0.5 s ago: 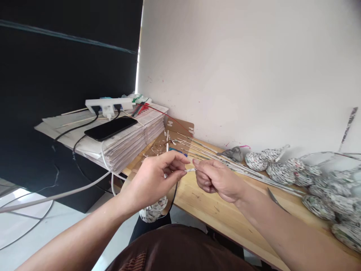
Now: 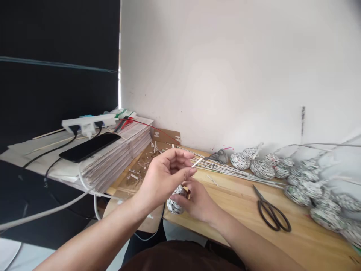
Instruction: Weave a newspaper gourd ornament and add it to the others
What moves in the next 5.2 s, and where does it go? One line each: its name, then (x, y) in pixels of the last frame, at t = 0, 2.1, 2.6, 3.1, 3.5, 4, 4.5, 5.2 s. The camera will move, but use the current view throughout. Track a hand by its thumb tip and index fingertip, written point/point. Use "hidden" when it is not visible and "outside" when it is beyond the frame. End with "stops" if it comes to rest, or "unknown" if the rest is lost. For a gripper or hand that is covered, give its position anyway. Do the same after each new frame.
woven newspaper gourd with two short white stems: (178, 199) (216, 181) (215, 181) (215, 182) (213, 183) (218, 188) (217, 195) (217, 199)
right hand: (171, 198)/(173, 192) (216, 176)/(214, 172) (214, 177)/(212, 171) (213, 176)/(213, 171) (211, 178)/(212, 172) (230, 172)/(226, 173) (228, 170)/(230, 173) unknown

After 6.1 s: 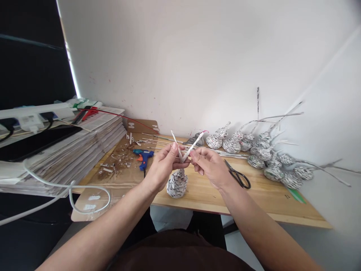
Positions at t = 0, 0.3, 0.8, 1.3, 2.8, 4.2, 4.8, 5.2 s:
woven newspaper gourd with two short white stems: (177, 181) (178, 182) (179, 181) (180, 184) (181, 198) (188, 183) (193, 171) (194, 168)
left hand: (182, 144)/(185, 151) (191, 154)/(186, 157) (195, 162)/(188, 159) (195, 163)/(191, 161) (194, 165)/(190, 171) (196, 162)/(191, 162) (193, 151)/(185, 150) (196, 149)/(189, 138)
right hand: (192, 150)/(191, 158) (189, 150)/(195, 160) (189, 153)/(195, 163) (192, 152)/(196, 164) (190, 156)/(186, 147) (204, 151)/(198, 147) (195, 165)/(193, 150) (191, 174)/(193, 162)

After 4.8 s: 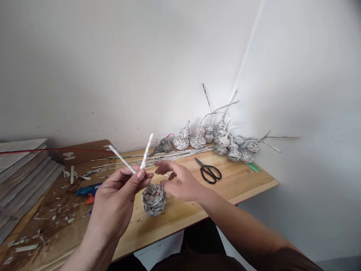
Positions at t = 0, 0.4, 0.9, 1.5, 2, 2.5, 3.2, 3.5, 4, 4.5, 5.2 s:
woven newspaper gourd with two short white stems: (154, 198) (162, 184) (212, 149) stops
left hand: (147, 173)/(140, 173) (152, 167)/(143, 155) (143, 196)/(140, 197) (150, 203)/(148, 208) (154, 206)/(150, 212) (151, 214)/(144, 216) (150, 241)/(151, 243) (148, 242)/(145, 243) (144, 245)/(138, 259) (144, 250)/(139, 264) (141, 250)/(139, 253)
right hand: (160, 182)/(154, 166) (160, 194)/(160, 178) (209, 150)/(213, 144) (206, 154)/(213, 145) (190, 164)/(189, 165) (154, 214)/(149, 216) (163, 237)/(161, 249) (156, 239)/(155, 245) (150, 243)/(149, 249) (153, 246)/(155, 252) (148, 250)/(154, 248)

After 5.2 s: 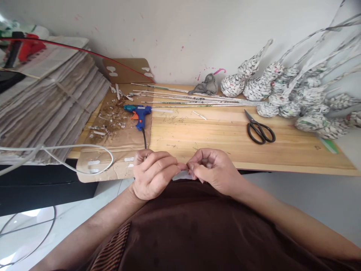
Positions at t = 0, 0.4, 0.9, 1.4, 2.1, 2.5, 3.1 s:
left hand: (180, 166)/(181, 168) (182, 164)/(179, 164) (185, 169)/(180, 168) (184, 168)/(180, 168) (187, 171)/(180, 169) (184, 168)/(180, 168) (180, 162)/(177, 162)
right hand: (187, 169)/(192, 170) (185, 168)/(189, 168) (186, 172)/(190, 172) (188, 169)/(189, 170) (187, 172)/(187, 176) (186, 167)/(191, 170) (184, 179)/(190, 175)

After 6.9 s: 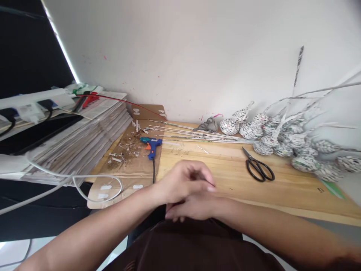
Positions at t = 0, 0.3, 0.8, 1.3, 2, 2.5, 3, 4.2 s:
left hand: (217, 191)/(217, 187) (180, 170)/(183, 168) (179, 175)/(184, 170) (177, 180)/(184, 177) (184, 181)/(184, 182) (182, 179)/(184, 175) (182, 180)/(180, 181) (184, 182)/(183, 183)

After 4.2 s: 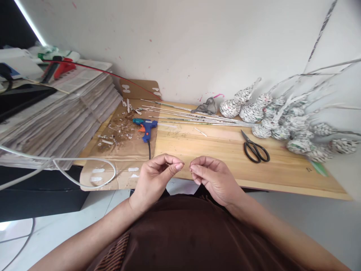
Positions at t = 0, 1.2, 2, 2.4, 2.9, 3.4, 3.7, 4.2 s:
left hand: (182, 165)/(182, 166) (193, 179)/(193, 178) (194, 177)/(190, 181) (192, 176)/(189, 179) (194, 175)/(194, 177) (185, 172)/(190, 173) (184, 175)/(188, 174) (186, 174)/(186, 176)
right hand: (191, 166)/(192, 168) (190, 175)/(195, 174) (188, 179)/(198, 177) (189, 177)/(198, 177) (189, 174)/(197, 176) stops

